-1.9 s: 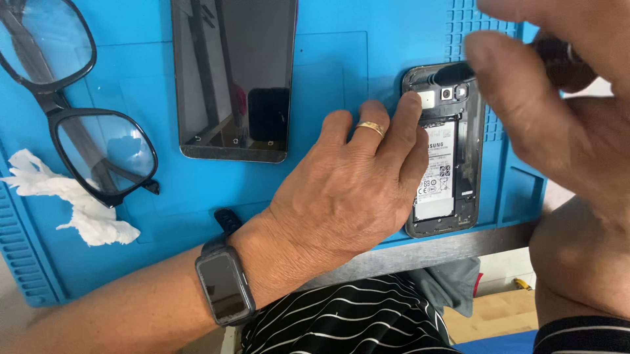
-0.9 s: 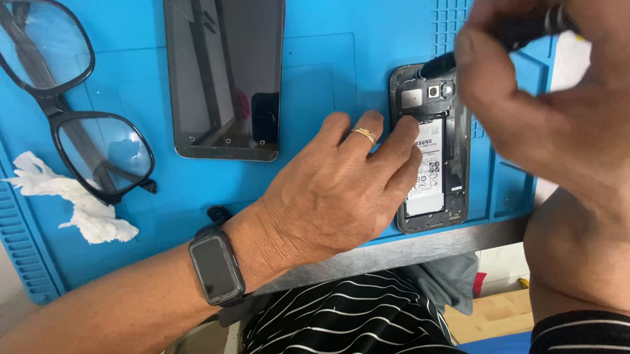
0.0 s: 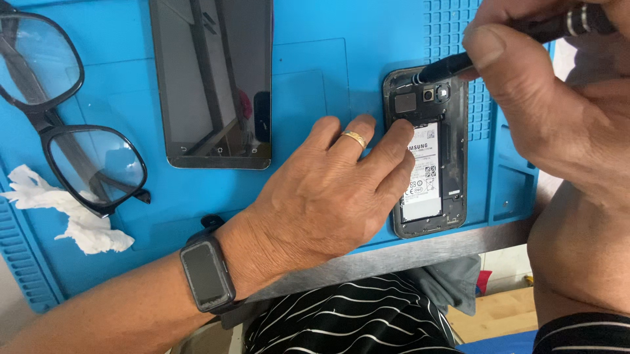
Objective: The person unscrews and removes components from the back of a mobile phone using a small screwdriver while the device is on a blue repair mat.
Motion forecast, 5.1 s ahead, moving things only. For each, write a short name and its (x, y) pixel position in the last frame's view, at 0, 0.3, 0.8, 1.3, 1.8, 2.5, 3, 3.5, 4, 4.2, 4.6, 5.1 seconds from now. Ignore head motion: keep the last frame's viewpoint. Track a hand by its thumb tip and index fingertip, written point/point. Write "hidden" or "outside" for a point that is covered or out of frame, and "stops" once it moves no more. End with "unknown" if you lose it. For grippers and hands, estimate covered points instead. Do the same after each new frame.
black precision screwdriver: (517, 39) (517, 37) (514, 37) (494, 49) (438, 83) (454, 63) (470, 51) (464, 53) (481, 50) (470, 52) (468, 26) (481, 30)
left hand: (395, 162)/(395, 157) (392, 159)/(393, 159) (393, 159)/(393, 157) (390, 157)/(393, 156) (385, 153)/(388, 154) (387, 152)/(394, 149) (386, 152)/(387, 153) (385, 149)/(381, 157) (392, 149)/(387, 152) (391, 148)/(381, 155) (393, 154)/(392, 148) (398, 157)/(401, 147)
right hand: (479, 36)/(485, 41) (476, 32)/(483, 38) (480, 30)/(488, 34) (482, 41)/(491, 43) (472, 51)/(482, 52) (472, 43)/(483, 43) (469, 36)/(481, 37) (467, 45)/(480, 44) (471, 31)/(484, 31) (469, 31)/(483, 31) (470, 19)/(483, 20) (466, 24)/(506, 18)

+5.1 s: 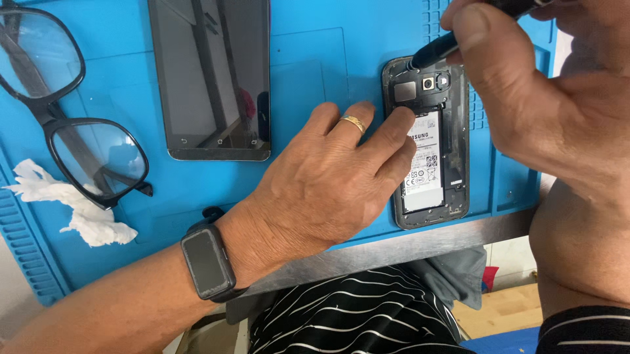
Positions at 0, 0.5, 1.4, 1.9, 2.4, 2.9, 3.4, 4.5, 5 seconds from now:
Samsung phone with exposed battery: (426, 141) (426, 141) (426, 141) (426, 141) (424, 141) (451, 128) (421, 125) (467, 157) (469, 158)
black precision screwdriver: (482, 20) (484, 39) outside (511, 228) (501, 231) (548, 264) (535, 257) (576, 258) (571, 255)
left hand: (400, 150)/(403, 140) (392, 148)/(402, 141) (428, 129)/(385, 61) (438, 130)/(416, 83) (443, 143)/(467, 44) (459, 143)/(473, 107) (437, 155)/(445, 108) (487, 189)/(534, 73) (498, 196)/(536, 78)
right hand: (466, 13)/(507, 6) (432, 38)/(450, 30) outside (545, 223)/(479, 224) (516, 228)/(458, 229) (566, 271)/(525, 250) (559, 263)/(511, 248) (569, 279)/(581, 223) (566, 283)/(567, 224)

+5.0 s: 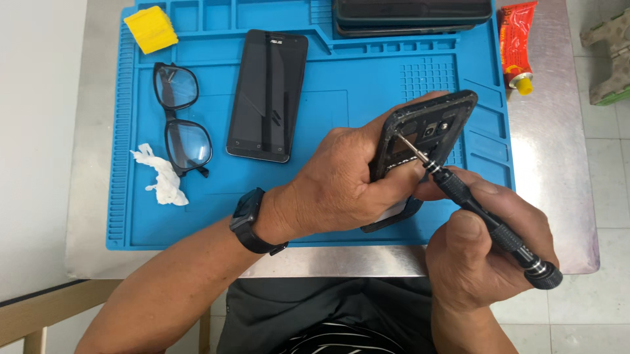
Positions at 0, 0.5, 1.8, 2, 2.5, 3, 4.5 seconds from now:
Samsung phone with exposed battery: (417, 157) (418, 162) (433, 157) (431, 158) (431, 160) (432, 160) (434, 164)
black precision screwdriver: (479, 210) (479, 225) (483, 286) (475, 297) (485, 294) (487, 304) (490, 310)
left hand: (422, 166)/(438, 95) (424, 171)/(440, 102) (424, 186)/(447, 117) (419, 186)/(451, 120) (421, 186)/(450, 121) (418, 186)/(451, 124) (418, 188)/(453, 130)
right hand: (469, 222)/(482, 195) (461, 226)/(468, 201) (440, 255)/(483, 288) (426, 268)/(445, 283) (485, 288)/(543, 333) (473, 297)/(538, 331) (487, 316)/outside

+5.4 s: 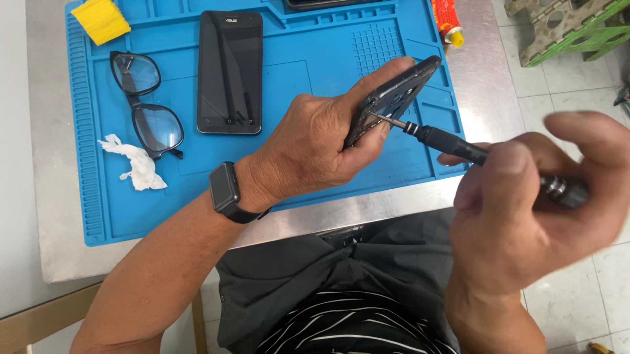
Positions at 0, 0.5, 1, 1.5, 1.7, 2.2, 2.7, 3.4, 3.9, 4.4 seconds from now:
Samsung phone with exposed battery: (389, 104) (388, 103) (388, 105) (384, 102) (372, 103) (364, 119) (368, 124) (379, 127) (380, 129) (384, 98)
black precision screwdriver: (476, 155) (440, 196) (442, 201) (444, 191) (433, 172) (440, 155) (429, 157) (430, 160) (429, 160) (435, 179)
left hand: (380, 127)/(400, 66) (376, 125)/(397, 63) (375, 128)/(396, 63) (384, 127)/(391, 61) (376, 112)/(379, 52) (358, 86)/(383, 80) (366, 94)/(371, 105) (376, 116)/(381, 110) (378, 120)/(395, 71) (382, 121)/(387, 58)
right hand: (519, 139)/(549, 131) (466, 209)/(475, 204) (442, 217)/(506, 191) (460, 211)/(473, 208) (449, 193)/(453, 189) (457, 177)/(467, 167) (437, 172)/(457, 167) (427, 169)/(458, 175) (427, 169)/(454, 169) (475, 205)/(469, 180)

